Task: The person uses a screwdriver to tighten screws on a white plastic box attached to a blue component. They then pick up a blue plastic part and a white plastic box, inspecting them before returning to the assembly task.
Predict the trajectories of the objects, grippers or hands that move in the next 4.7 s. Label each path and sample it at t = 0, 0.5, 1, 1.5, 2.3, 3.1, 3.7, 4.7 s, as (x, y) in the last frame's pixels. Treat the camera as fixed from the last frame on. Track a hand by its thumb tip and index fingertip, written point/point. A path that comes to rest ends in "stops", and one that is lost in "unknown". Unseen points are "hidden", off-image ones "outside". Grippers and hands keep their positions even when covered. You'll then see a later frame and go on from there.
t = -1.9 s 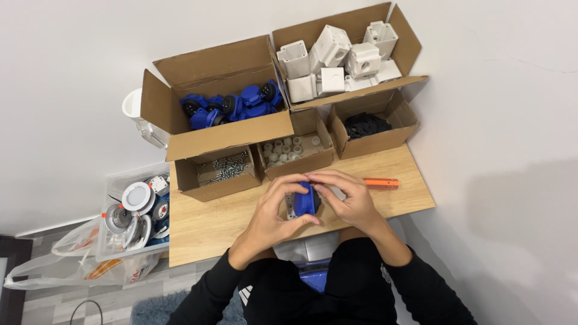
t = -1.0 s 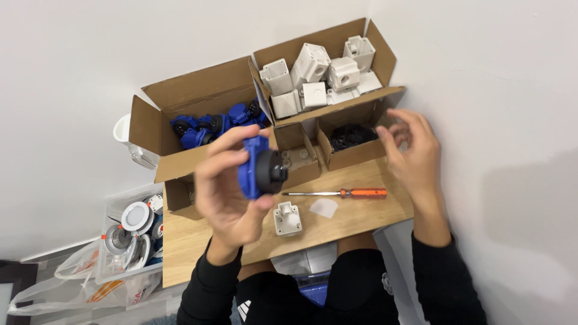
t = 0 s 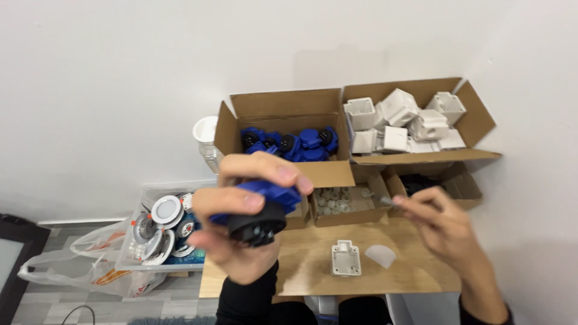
blue socket with flip lid and black terminal block: (256, 209) (278, 169) (304, 168) (307, 169) (285, 168) (308, 153) (271, 163) (293, 158)
orange-handled screwdriver: (394, 203) (359, 170) (374, 171) (394, 182) (405, 178) (404, 168) (395, 175) (387, 182)
left hand: (194, 241)/(257, 207) (254, 165)/(291, 151) (295, 162)/(322, 153) (301, 142)/(324, 156) (266, 147)/(297, 151) (291, 124)/(318, 139) (258, 156)/(279, 146) (276, 135)/(304, 144)
right hand: (411, 214)/(396, 201) (384, 169)/(364, 177) (394, 164)/(366, 176) (395, 169)/(361, 172) (378, 166)/(352, 163) (378, 155)/(347, 162) (368, 180)/(346, 164) (363, 170)/(331, 176)

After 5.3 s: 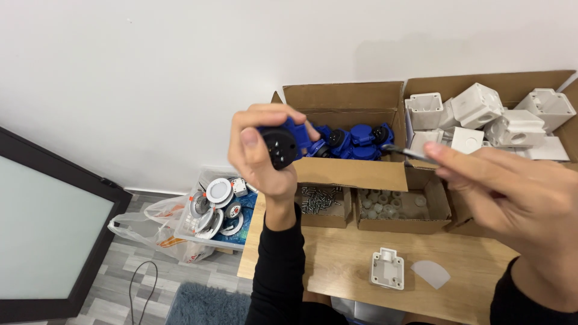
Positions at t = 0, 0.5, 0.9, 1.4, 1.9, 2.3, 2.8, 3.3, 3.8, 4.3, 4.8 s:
blue socket with flip lid and black terminal block: (283, 143) (356, 128) (371, 133) (396, 137) (408, 150) (406, 161) (414, 173) (412, 165) (409, 146) (416, 144) (397, 137)
orange-handled screwdriver: (438, 162) (452, 152) (467, 164) (448, 181) (458, 178) (512, 164) (484, 194) (468, 204) (488, 200) (487, 195) (485, 193)
left hand: (257, 132)/(288, 125) (373, 151)/(364, 104) (371, 141)/(377, 114) (377, 122)/(407, 92) (391, 136)/(420, 90) (379, 136)/(421, 94) (392, 137)/(438, 127) (401, 160)/(429, 122) (426, 166)/(409, 135) (406, 151)/(408, 113) (406, 156)/(375, 131)
right hand: (438, 169)/(427, 153) (454, 148)/(446, 134) (441, 160)/(445, 134) (392, 183)/(421, 123) (404, 170)/(419, 135) (463, 181)/(432, 148) (422, 214)/(432, 156) (400, 191)/(430, 156) (411, 177)/(443, 144) (429, 155)/(445, 133) (416, 169)/(440, 133)

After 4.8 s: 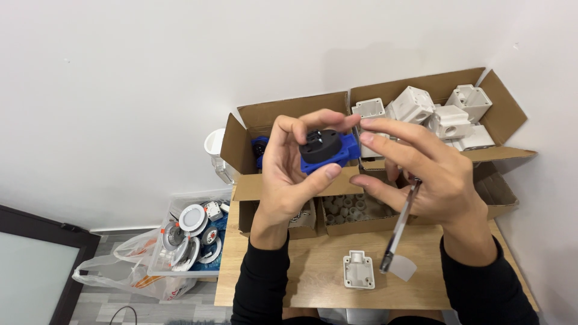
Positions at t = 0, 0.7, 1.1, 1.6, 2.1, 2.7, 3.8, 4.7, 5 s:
blue socket with flip lid and black terminal block: (327, 150) (341, 154) (331, 159) (299, 152) (302, 143) (294, 160) (303, 144) (295, 134) (289, 130)
left hand: (338, 166)/(308, 146) (338, 157)/(353, 138) (347, 179)/(333, 129) (290, 139)/(291, 128) (294, 150)/(303, 119) (273, 133)/(300, 127) (302, 152)/(300, 117) (282, 143)/(299, 112) (295, 140)/(282, 125)
right hand: (355, 175)/(367, 140) (360, 164)/(363, 156) (361, 161)/(371, 145) (361, 159)/(369, 147) (362, 159)/(370, 149) (364, 155)/(373, 146) (370, 153)/(380, 141) stops

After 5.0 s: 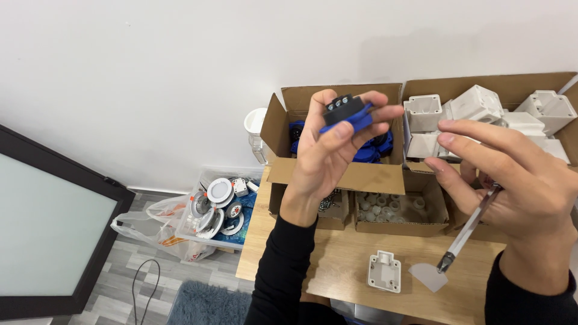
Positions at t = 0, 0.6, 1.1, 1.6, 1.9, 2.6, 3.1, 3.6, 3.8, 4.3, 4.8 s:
orange-handled screwdriver: (490, 196) (488, 196) (486, 195) (408, 255) (394, 256) (431, 220) (491, 209) (501, 204) (500, 207) (497, 214) (494, 220)
empty white plastic box: (385, 272) (385, 272) (385, 272) (385, 272) (384, 277) (396, 213) (435, 162) (423, 140) (425, 144) (428, 159) (428, 166)
left hand: (352, 127)/(339, 109) (330, 108)/(362, 86) (326, 108)/(342, 90) (374, 119)/(360, 112) (374, 117)/(365, 101) (390, 132)/(388, 122) (432, 169)/(443, 138) (424, 181)/(411, 102) (429, 197)/(411, 107) (428, 199)/(416, 119) (429, 220)/(421, 128)
right hand: (431, 152)/(443, 140) (431, 152)/(442, 141) (425, 157)/(434, 142) (390, 266)/(390, 260) (390, 255)/(380, 260) (406, 223)/(397, 208) (438, 166)/(449, 160) (420, 190)/(466, 145) (426, 178)/(465, 148) (435, 174)/(460, 162) (438, 177)/(461, 172)

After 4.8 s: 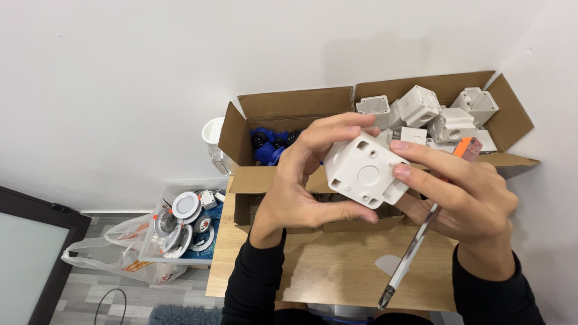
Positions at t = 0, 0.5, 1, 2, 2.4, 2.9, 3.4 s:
orange-handled screwdriver: (433, 212) (436, 212) (440, 211) (432, 208) (431, 204) (432, 203) (462, 189)
empty white plastic box: (366, 170) (368, 168) (369, 174) (358, 161) (362, 167) (367, 161) (382, 151)
left hand: (375, 220)/(357, 133) (371, 206)/(360, 132) (379, 221)/(353, 128) (379, 213)/(346, 119) (377, 203)/(349, 129) (384, 210)/(352, 126) (365, 172)/(361, 152)
right hand: (384, 176)/(402, 171) (393, 185)/(411, 175) (368, 207)/(410, 161) (374, 193)/(398, 163) (369, 196)/(409, 158) (373, 190)/(418, 165) (423, 176)/(417, 113)

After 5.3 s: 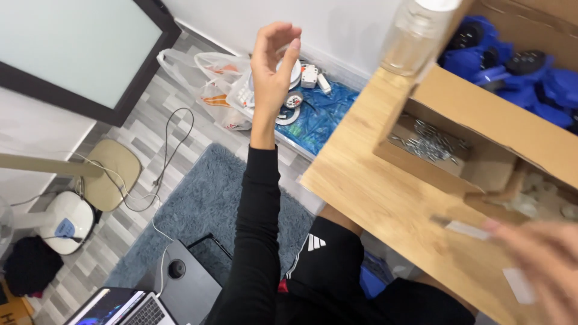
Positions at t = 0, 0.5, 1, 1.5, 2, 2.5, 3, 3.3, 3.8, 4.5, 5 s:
orange-handled screwdriver: hidden (427, 241) (425, 229) (427, 216) (435, 237) (459, 248) stops
white plastic box with blue socket attached: (309, 76) (309, 76) (313, 76) (306, 83) (298, 163) (451, 280) (456, 288) (457, 292) (459, 286) (464, 292) (465, 296)
left hand: (301, 43)/(295, 29) (319, 80)/(310, 68) (319, 84)/(308, 68) (310, 91)/(300, 75) (291, 178)/(291, 147) (437, 290)/(463, 280) (467, 301)/(462, 287) (473, 315)/(468, 304) (461, 287)/(471, 280) (452, 288)/(474, 304) (469, 309)/(483, 302)

